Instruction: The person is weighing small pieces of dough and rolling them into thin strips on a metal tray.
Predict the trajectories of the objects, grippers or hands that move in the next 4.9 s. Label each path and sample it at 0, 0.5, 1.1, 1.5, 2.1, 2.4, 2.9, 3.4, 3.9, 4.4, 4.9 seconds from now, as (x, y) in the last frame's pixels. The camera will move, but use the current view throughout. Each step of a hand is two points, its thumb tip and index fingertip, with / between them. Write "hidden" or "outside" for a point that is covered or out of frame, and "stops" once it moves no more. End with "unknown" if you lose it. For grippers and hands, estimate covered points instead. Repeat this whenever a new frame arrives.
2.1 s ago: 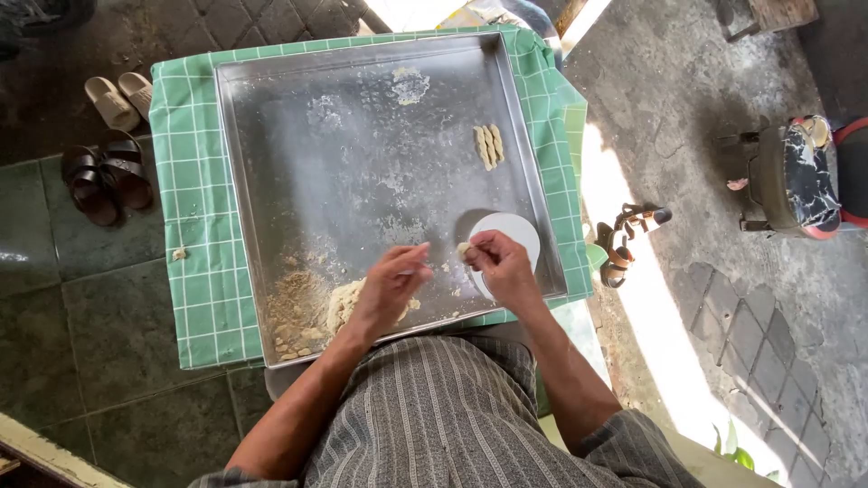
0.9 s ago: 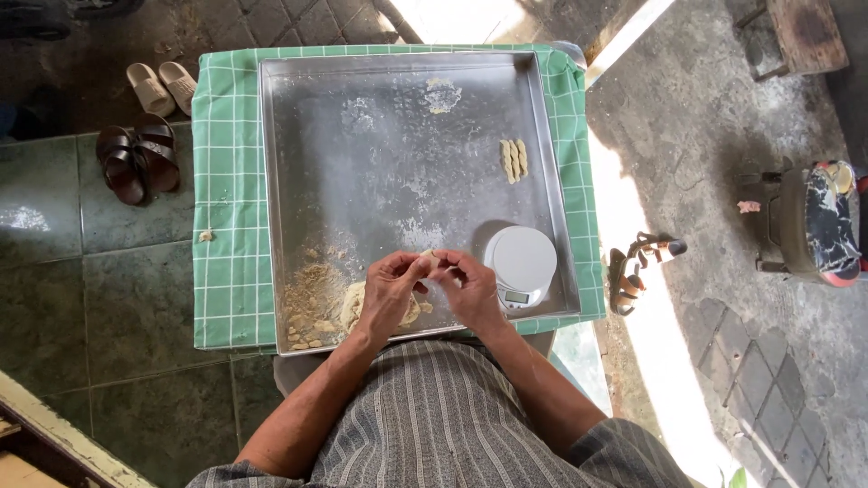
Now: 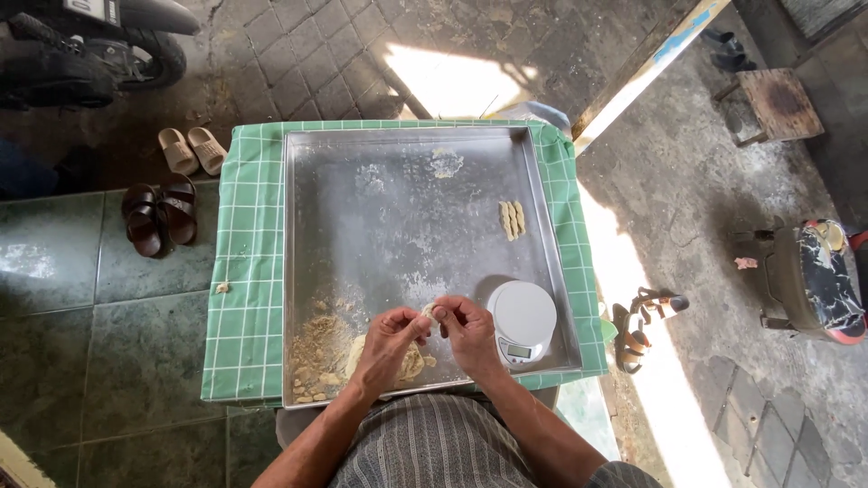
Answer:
small ball of pale dough: (430, 312) (421, 332) (428, 301) (425, 308) (415, 310) (410, 309) (421, 322) (423, 311) (424, 316) (425, 303) (426, 307)
tiny scrap of dough: hidden hidden hidden hidden (452, 314) (449, 338) (445, 376) stops
left hand: (427, 321)/(428, 325) (419, 321)/(422, 330) (431, 307)/(423, 317) (418, 304)/(431, 299) (418, 307)/(426, 311) (403, 297)/(416, 299) (414, 307)/(422, 318) (423, 311)/(425, 333) (416, 304)/(419, 323) (422, 306)/(420, 327) (420, 304)/(422, 313)
right hand: (437, 306)/(433, 306) (425, 337)/(426, 303) (436, 307)/(431, 301) (437, 301)/(429, 299) (446, 317)/(444, 311) (437, 350)/(437, 344) (424, 322)/(420, 307) (430, 306)/(428, 310) (422, 320)/(423, 299) (436, 301)/(427, 297) (431, 299)/(428, 299)

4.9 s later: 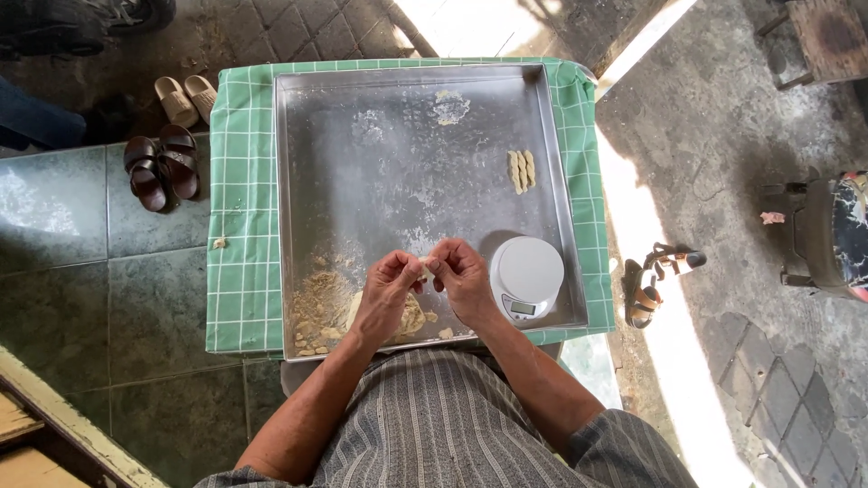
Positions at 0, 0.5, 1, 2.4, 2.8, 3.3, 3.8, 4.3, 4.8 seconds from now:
left hand: (418, 261)/(421, 270) (414, 254)/(422, 273) (417, 266)/(424, 285) (416, 262)/(420, 263) (410, 261)/(426, 282) (419, 257)/(424, 248) (418, 260)/(429, 253) (420, 271)/(430, 267) (408, 266)/(415, 289)
right hand: (431, 256)/(427, 256) (426, 271)/(427, 249) (427, 259)/(423, 266) (427, 265)/(423, 258) (432, 262)/(426, 263) (426, 265)/(420, 254) (431, 255)/(422, 258) (428, 267)/(424, 281) (413, 279)/(419, 277)

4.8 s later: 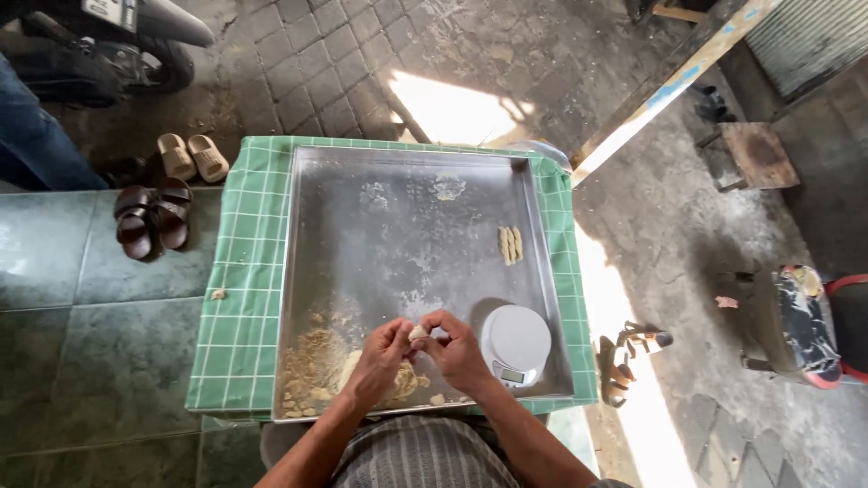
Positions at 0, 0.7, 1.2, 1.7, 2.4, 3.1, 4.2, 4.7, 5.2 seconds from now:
left hand: (411, 324)/(415, 347) (419, 328)/(426, 327) (417, 331)/(432, 347) (422, 331)/(433, 325) (414, 320)/(418, 336) (419, 330)/(425, 327) (418, 331)/(423, 333) (420, 325)/(427, 328) (419, 327)/(426, 313)
right hand: (415, 338)/(421, 336) (421, 334)/(415, 333) (422, 337)/(436, 327) (430, 327)/(424, 322) (424, 331)/(420, 324) (423, 330)/(415, 330) (421, 333)/(417, 329) (426, 326)/(421, 328) (430, 324)/(438, 311)

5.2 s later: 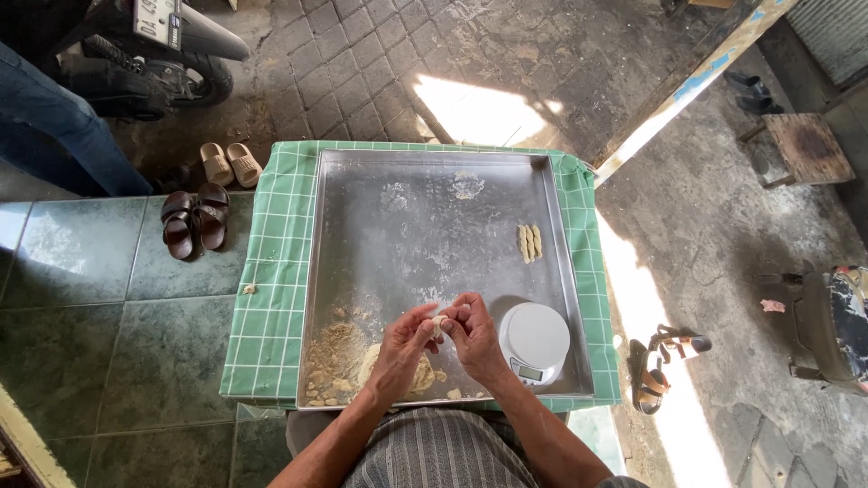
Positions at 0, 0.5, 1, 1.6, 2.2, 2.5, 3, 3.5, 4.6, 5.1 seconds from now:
left hand: (431, 321)/(438, 308) (432, 321)/(431, 337) (434, 322)/(441, 336) (433, 317)/(437, 331) (430, 314)/(439, 333) (439, 324)/(445, 338) (434, 320)/(440, 324) (437, 319)/(438, 330) (428, 321)/(436, 328) (423, 321)/(434, 341)
right hand: (442, 319)/(451, 306) (436, 336)/(438, 328) (443, 327)/(453, 310) (431, 337)/(443, 317) (433, 332)/(439, 318) (452, 316)/(451, 309) (440, 321)/(436, 322) (433, 327)/(433, 322) (433, 330)/(434, 323) (437, 319)/(435, 317)

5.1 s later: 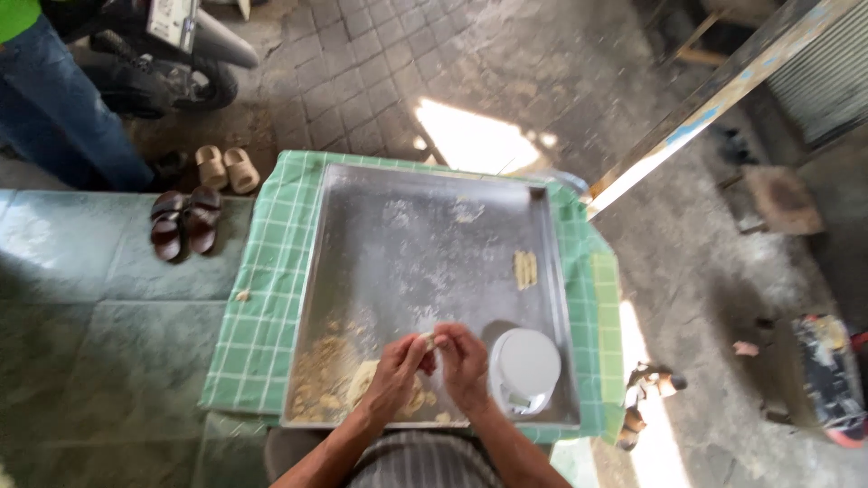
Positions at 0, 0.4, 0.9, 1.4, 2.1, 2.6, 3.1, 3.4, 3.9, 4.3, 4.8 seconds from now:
left hand: (425, 339)/(434, 360) (424, 343)/(431, 354) (421, 342)/(434, 345) (424, 344)/(432, 345) (417, 335)/(427, 359) (418, 333)/(427, 347) (427, 338)/(436, 343) (427, 335)/(433, 337) (426, 335)/(435, 338) (430, 343)/(438, 336) (433, 336)/(437, 357)
right hand: (440, 338)/(436, 336) (435, 347)/(435, 327) (433, 340)/(423, 336) (427, 338)/(421, 352) (425, 339)/(423, 328) (426, 341)/(423, 349) (433, 339)/(426, 352) (433, 335)/(427, 333) (439, 333)/(434, 332) (438, 339)/(431, 340) (442, 340)/(436, 342)

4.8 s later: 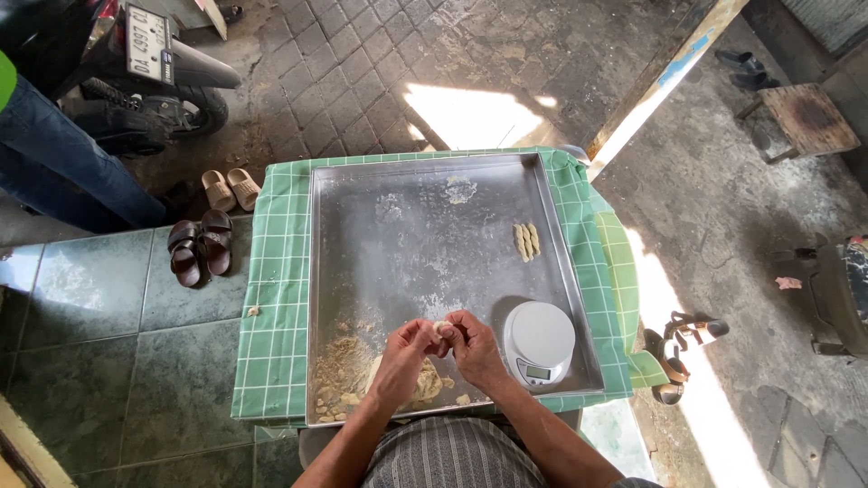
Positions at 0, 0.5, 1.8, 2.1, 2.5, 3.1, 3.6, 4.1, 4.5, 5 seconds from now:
left hand: (431, 326)/(440, 345) (432, 328)/(436, 331) (435, 327)/(441, 327) (427, 322)/(445, 335) (433, 329)/(444, 333) (427, 323)/(435, 331) (437, 332)/(443, 328) (427, 326)/(438, 341) (430, 323)/(442, 341) (416, 323)/(433, 334)
right hand: (444, 327)/(440, 330) (438, 327)/(433, 319) (436, 333)/(436, 325) (437, 333)/(436, 323) (442, 323)/(447, 324) (437, 329)/(432, 336) (442, 328)/(445, 332) (433, 337)/(433, 329) (426, 345)/(439, 330) (425, 335)/(426, 318)

